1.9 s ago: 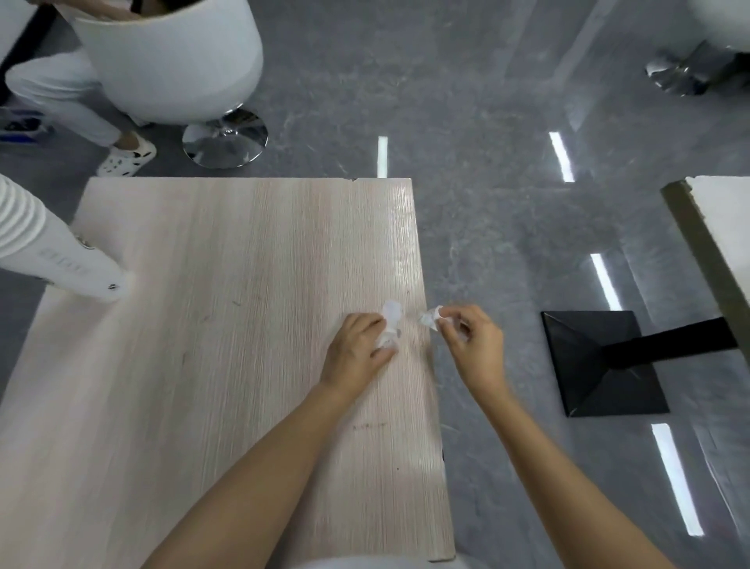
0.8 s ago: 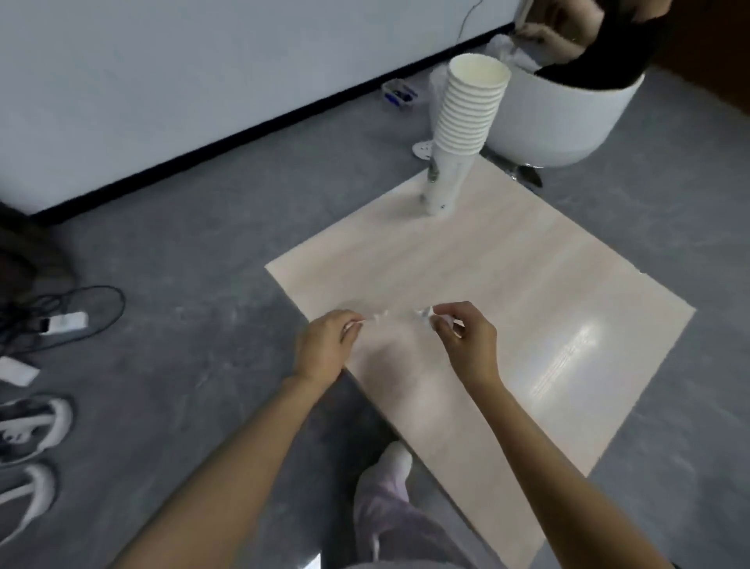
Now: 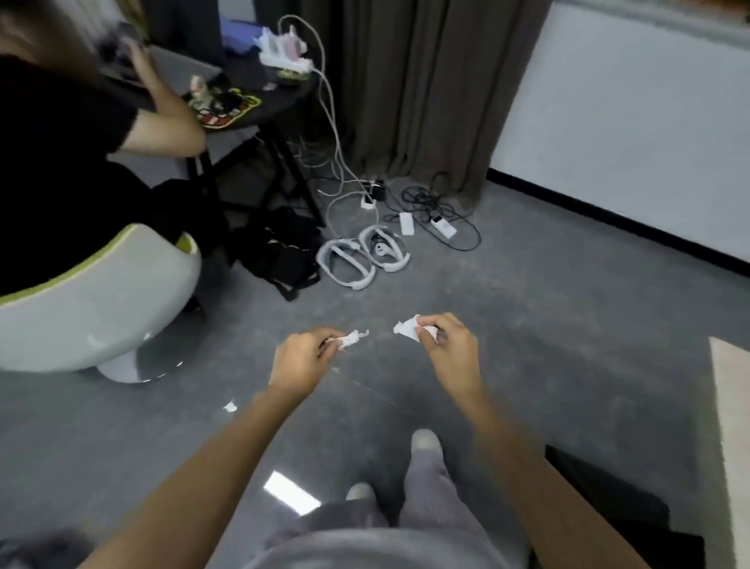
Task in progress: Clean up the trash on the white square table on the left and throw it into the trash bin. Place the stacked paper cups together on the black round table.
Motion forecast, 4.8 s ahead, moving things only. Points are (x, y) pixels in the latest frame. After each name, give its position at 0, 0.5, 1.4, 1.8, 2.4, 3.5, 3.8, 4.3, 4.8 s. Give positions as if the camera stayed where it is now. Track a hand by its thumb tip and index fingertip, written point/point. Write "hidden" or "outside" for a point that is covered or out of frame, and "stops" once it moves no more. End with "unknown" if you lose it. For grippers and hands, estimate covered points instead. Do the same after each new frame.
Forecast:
crumpled white tissue: (349, 339) (103, 422) outside outside outside hidden hidden hidden hidden
crumpled white tissue: (411, 328) (154, 366) outside outside outside hidden hidden hidden hidden
left hand: (337, 344)/(343, 338) (87, 440)/(95, 434) outside outside outside outside outside outside outside
right hand: (421, 332)/(414, 328) (164, 362)/(156, 364) outside outside outside outside outside outside outside

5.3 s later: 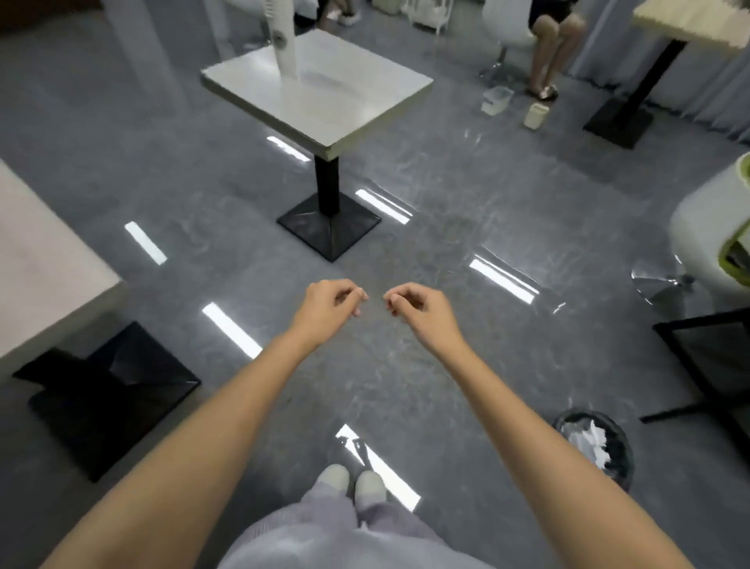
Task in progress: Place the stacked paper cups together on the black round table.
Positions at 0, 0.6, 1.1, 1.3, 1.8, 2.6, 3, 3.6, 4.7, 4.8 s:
stack of white paper cups: hidden outside outside outside outside outside outside outside (107, 141) (128, 133)
left hand: (356, 292)/(365, 304) (53, 330)/(71, 340) outside outside outside outside outside outside (135, 166)/(131, 162) (157, 161)/(148, 154)
right hand: (394, 301)/(386, 303) (134, 304)/(123, 314) outside outside outside outside outside outside (204, 176)/(193, 177) (218, 165)/(206, 167)

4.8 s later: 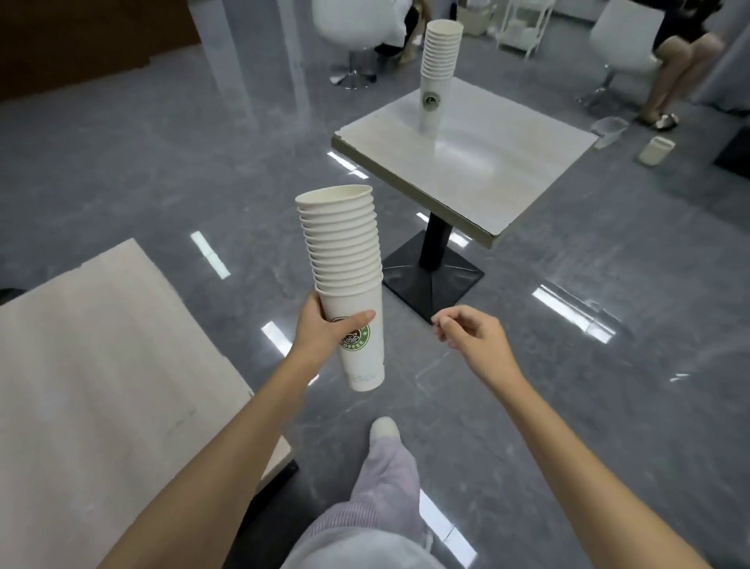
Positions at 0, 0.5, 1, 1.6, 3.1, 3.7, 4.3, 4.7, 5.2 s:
stack of white paper cups: (348, 287) (387, 183) (390, 145) (389, 93) (511, 112) (649, 141) outside outside outside
stack of white paper cups: (437, 77) (437, 77) (437, 77) (437, 77) (581, 128) (718, 186) outside outside outside
left hand: (376, 319)/(346, 291) (409, 211)/(380, 197) (406, 176)/(387, 159) (405, 113)/(380, 117) (513, 142)/(508, 122) (645, 172)/(642, 152) outside outside outside
right hand: (444, 319)/(433, 325) (459, 212)/(452, 213) (454, 158)/(447, 158) (434, 101)/(450, 90) (557, 132)/(583, 133) (682, 192)/(717, 193) outside outside outside

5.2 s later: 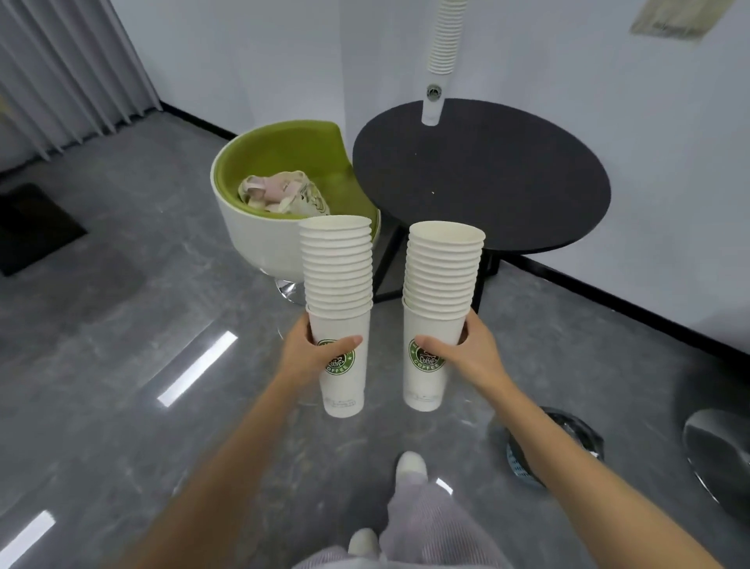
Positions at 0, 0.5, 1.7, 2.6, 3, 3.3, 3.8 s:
stack of white paper cups: (340, 313) (389, 181) (456, 84) (470, 77) stops
stack of white paper cups: (436, 313) (455, 184) (492, 91) (501, 80) stops
left hand: (359, 343)/(337, 316) (404, 200)/(386, 189) (456, 107)/(451, 93) (470, 101)/(466, 84) (471, 101)/(464, 88) (470, 101)/(462, 88) (457, 100)/(453, 98)
right hand: (417, 341)/(434, 305) (440, 208)/(456, 187) (474, 111)/(498, 101) (483, 101)/(501, 91) (484, 103)/(501, 92) (486, 104)/(505, 92) (488, 109)/(501, 104)

